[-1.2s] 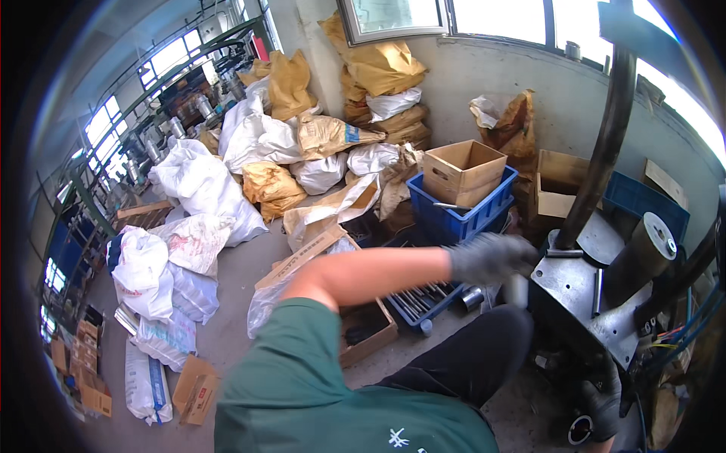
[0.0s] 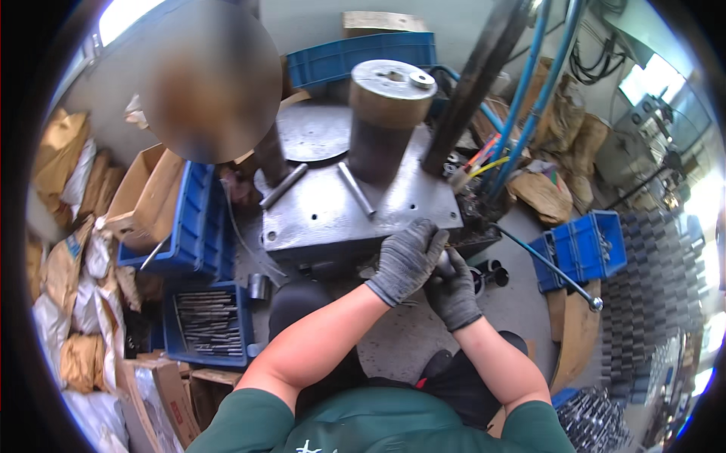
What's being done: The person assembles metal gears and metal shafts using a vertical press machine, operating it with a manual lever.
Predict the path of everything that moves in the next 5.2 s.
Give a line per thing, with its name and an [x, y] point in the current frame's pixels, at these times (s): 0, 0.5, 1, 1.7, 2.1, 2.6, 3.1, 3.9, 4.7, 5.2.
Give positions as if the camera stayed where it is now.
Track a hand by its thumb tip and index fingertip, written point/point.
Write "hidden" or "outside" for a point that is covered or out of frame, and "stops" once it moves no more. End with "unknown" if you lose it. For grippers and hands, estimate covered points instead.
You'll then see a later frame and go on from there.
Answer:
pale translucent plastic tube: [442, 262] [455, 181] [463, 159] [451, 256] [454, 270] [456, 270] [132, 295] hidden hidden hidden
brown and white woven sack: [104, 289] [104, 289] [104, 289] [104, 289] [104, 289] [104, 289] [104, 289] [127, 332] [106, 353] [102, 330]
left hand: [441, 233]/[435, 233] [391, 207]/[407, 216] [396, 204]/[413, 213] [430, 235]/[431, 233] [441, 243]/[437, 243] [443, 277]/[445, 255] [129, 306]/[142, 302] [129, 303]/[134, 306] [114, 308]/[115, 307] [119, 343]/[106, 333]
right hand: [452, 251]/[435, 246] [457, 176]/[470, 160] [460, 156]/[472, 133] [463, 265]/[464, 256] [456, 275]/[457, 261] [472, 256]/[463, 254] [489, 265]/[481, 250] [493, 292]/[489, 290] [478, 288]/[473, 284] [486, 290]/[481, 286]

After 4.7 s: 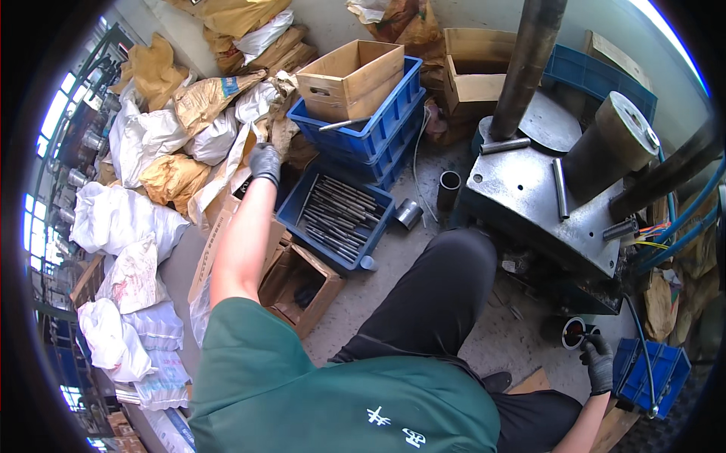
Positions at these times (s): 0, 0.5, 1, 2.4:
brown and white woven sack: [227, 176] [231, 161] [186, 141] [204, 156]
left hand: [259, 148]/[259, 148] [239, 179]/[230, 165] [169, 134]/[166, 138] [338, 239]/[337, 236]

